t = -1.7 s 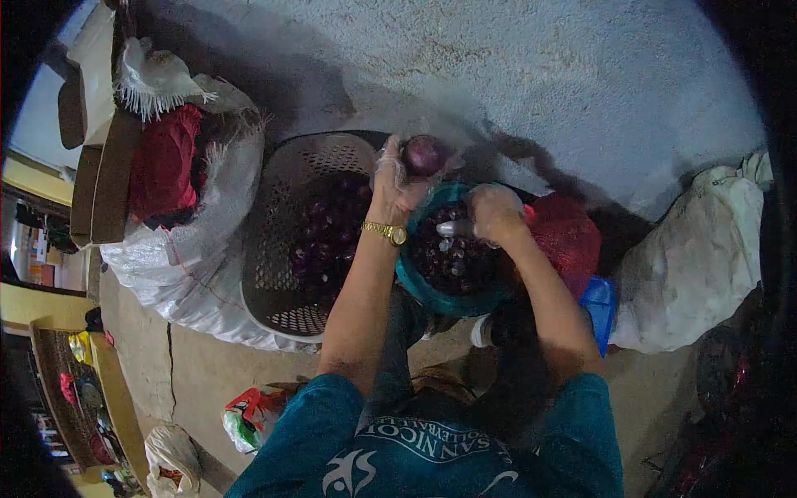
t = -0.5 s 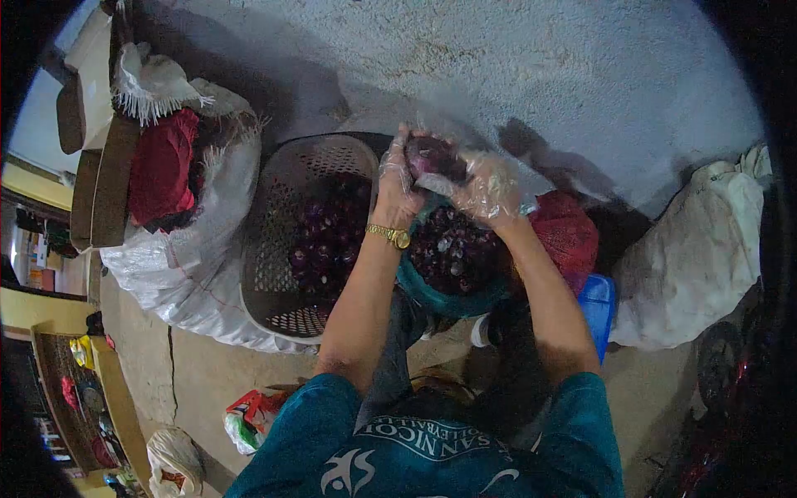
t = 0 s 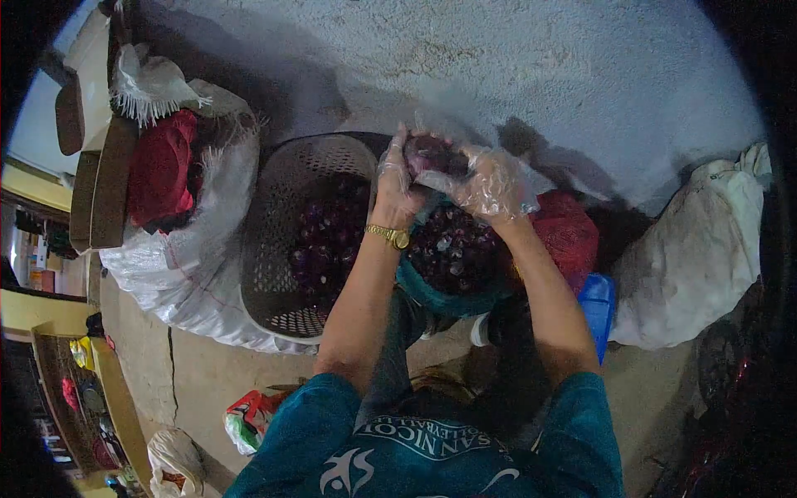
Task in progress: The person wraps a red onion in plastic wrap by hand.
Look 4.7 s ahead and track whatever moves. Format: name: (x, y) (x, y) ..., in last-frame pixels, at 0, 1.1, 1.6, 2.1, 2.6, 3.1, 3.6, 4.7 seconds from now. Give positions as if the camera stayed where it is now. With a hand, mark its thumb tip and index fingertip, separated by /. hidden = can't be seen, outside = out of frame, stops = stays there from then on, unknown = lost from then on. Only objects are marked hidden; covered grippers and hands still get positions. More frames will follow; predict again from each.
left hand: (401, 125)/(423, 135) (398, 126)/(418, 134) (392, 125)/(421, 132) (406, 127)/(436, 136) (401, 125)/(436, 136) (416, 123)/(441, 140) (387, 131)/(415, 135) (390, 131)/(416, 137)
right hand: (430, 178)/(447, 152) (431, 180)/(463, 174) (438, 184)/(467, 154) (442, 189)/(471, 152) (442, 189)/(473, 157) (445, 185)/(473, 161) (440, 201)/(461, 186) (423, 183)/(456, 157)

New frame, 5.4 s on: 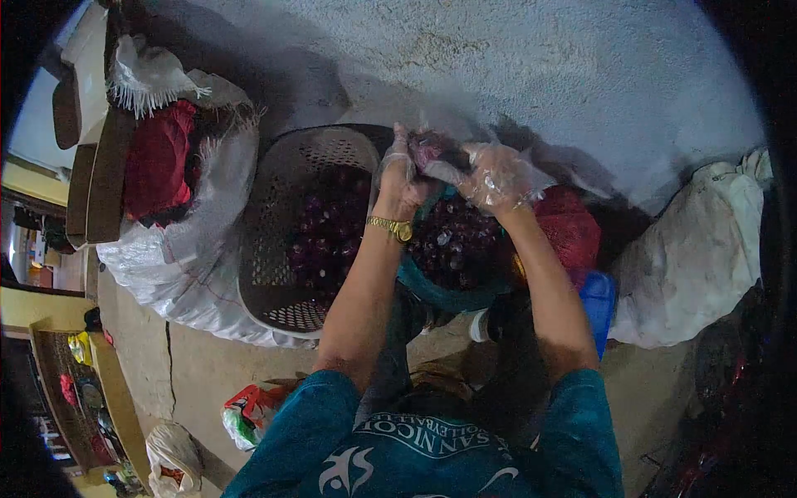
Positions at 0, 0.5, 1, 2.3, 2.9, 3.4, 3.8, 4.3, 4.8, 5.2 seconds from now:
red onion: (428, 149) (425, 150) (427, 151) (401, 147) (405, 136) (441, 146) (447, 152) (448, 153) (437, 144) (438, 144)
small knife with pink handle: hidden hidden hidden (527, 201) (529, 179) hidden hidden hidden hidden hidden
left hand: (397, 123)/(426, 130) (392, 122)/(420, 127) (396, 121)/(423, 129) (374, 132)/(403, 124) (369, 116)/(404, 116) (408, 111)/(454, 127) (422, 102)/(468, 129) (423, 104)/(466, 130) (395, 115)/(444, 129) (400, 111)/(450, 125)
right hand: (435, 173)/(466, 155) (444, 171)/(471, 139) (442, 168)/(472, 153) (448, 200)/(476, 193) (459, 205)/(478, 181) (449, 171)/(480, 141) (455, 177)/(482, 143) (455, 176)/(479, 156) (453, 186)/(474, 166) (451, 168)/(484, 152)

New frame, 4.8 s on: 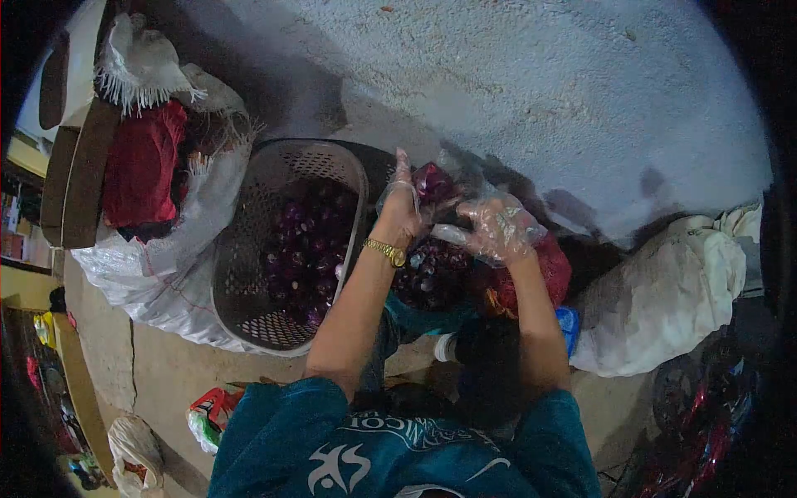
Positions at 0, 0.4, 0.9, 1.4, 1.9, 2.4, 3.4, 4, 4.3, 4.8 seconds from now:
red onion: (432, 183) (434, 184) (441, 183) (409, 171) (409, 176) (430, 180) (438, 188) (420, 178) (441, 187) (443, 185)
left hand: (396, 148)/(440, 167) (403, 147)/(448, 165) (420, 147)/(451, 165) (384, 149)/(407, 151) (389, 149)/(409, 147) (411, 154)/(430, 156) (433, 158)/(443, 161) (403, 148)/(419, 148) (427, 156)/(444, 161) (441, 155)/(447, 155)
right hand: (445, 231)/(466, 212) (445, 213)/(478, 198) (442, 209)/(467, 197) (452, 227)/(464, 225) (442, 235)/(469, 214) (429, 209)/(463, 183) (447, 201)/(465, 196) (443, 213)/(464, 193) (438, 207)/(469, 182) (457, 188)/(468, 183)

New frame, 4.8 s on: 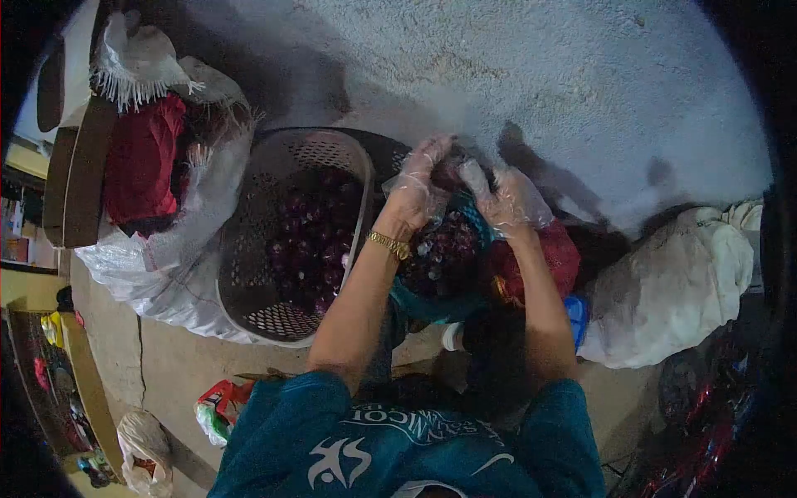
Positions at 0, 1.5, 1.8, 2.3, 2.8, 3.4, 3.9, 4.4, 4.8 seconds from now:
red onion: (450, 171) (415, 154) (437, 165) (440, 170) (441, 170) (407, 154) (409, 148) (425, 159) (442, 166)
left hand: (447, 140)/(454, 140) (388, 131)/(415, 135) (410, 142)/(434, 145) (421, 143)/(437, 145) (419, 143)/(438, 147) (377, 132)/(404, 133) (388, 132)/(420, 126) (403, 139)/(424, 134) (416, 134)/(443, 137)
right hand: (464, 173)/(475, 169) (441, 206)/(474, 185) (440, 195)/(478, 167) (442, 198)/(471, 170) (439, 193)/(466, 177) (441, 212)/(463, 197) (451, 225)/(471, 215) (446, 181)/(472, 163) (452, 187)/(477, 163)

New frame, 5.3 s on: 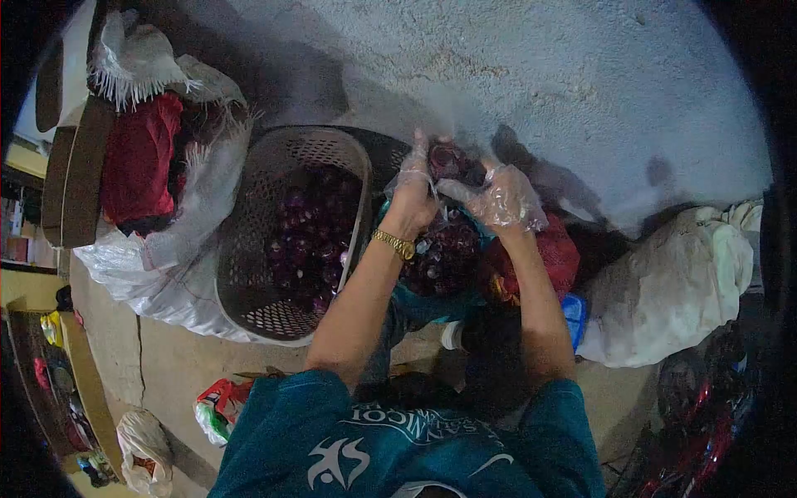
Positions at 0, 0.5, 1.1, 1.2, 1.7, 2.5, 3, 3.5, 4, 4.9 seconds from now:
red onion: (447, 162) (447, 164) (414, 153) (409, 153) (403, 149) (447, 164) (443, 162) (419, 152) (410, 153) (420, 158)
left hand: (418, 130)/(451, 140) (420, 132)/(451, 144) (384, 125)/(416, 130) (375, 125)/(409, 127) (366, 134)/(398, 130) (416, 133)/(455, 151) (413, 135)/(450, 149) (393, 129)/(422, 128) (387, 133)/(410, 129) (395, 133)/(423, 131)
right hand: (443, 190)/(474, 169) (452, 182)/(471, 173) (442, 219)/(460, 202) (441, 224)/(465, 215) (440, 216)/(474, 206) (448, 186)/(485, 170) (449, 185)/(479, 178) (454, 197)/(478, 194) (447, 213)/(474, 194) (448, 211)/(481, 182)

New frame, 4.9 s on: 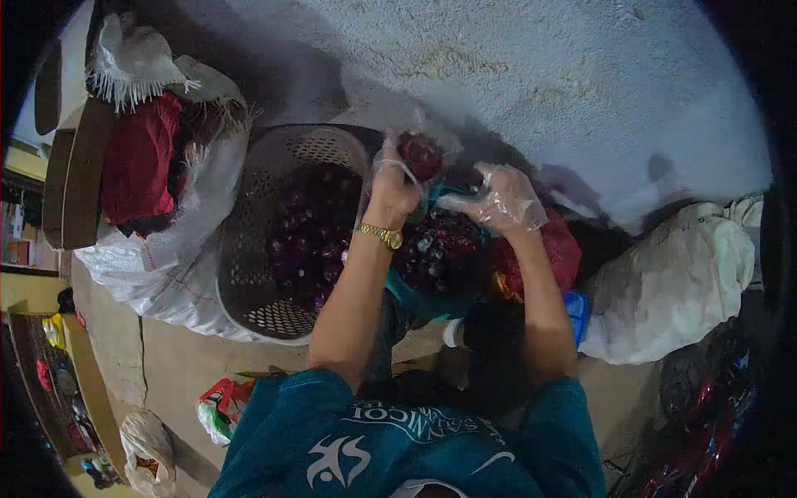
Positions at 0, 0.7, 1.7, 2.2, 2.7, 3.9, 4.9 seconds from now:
red onion: (420, 156) (448, 172) (433, 159) (437, 154) (438, 154) (439, 158) (415, 153)
left hand: (394, 131)/(422, 129) (426, 128)/(460, 145) (405, 130)/(433, 131) (402, 119)/(441, 130) (406, 120)/(446, 134) (419, 124)/(445, 139) (398, 148)/(418, 139)
right hand: (448, 209)/(481, 179) (449, 202)/(479, 165) (436, 193)/(473, 155) (443, 187)/(481, 156) (442, 187)/(485, 165) (441, 189)/(475, 158) (426, 185)/(459, 158)

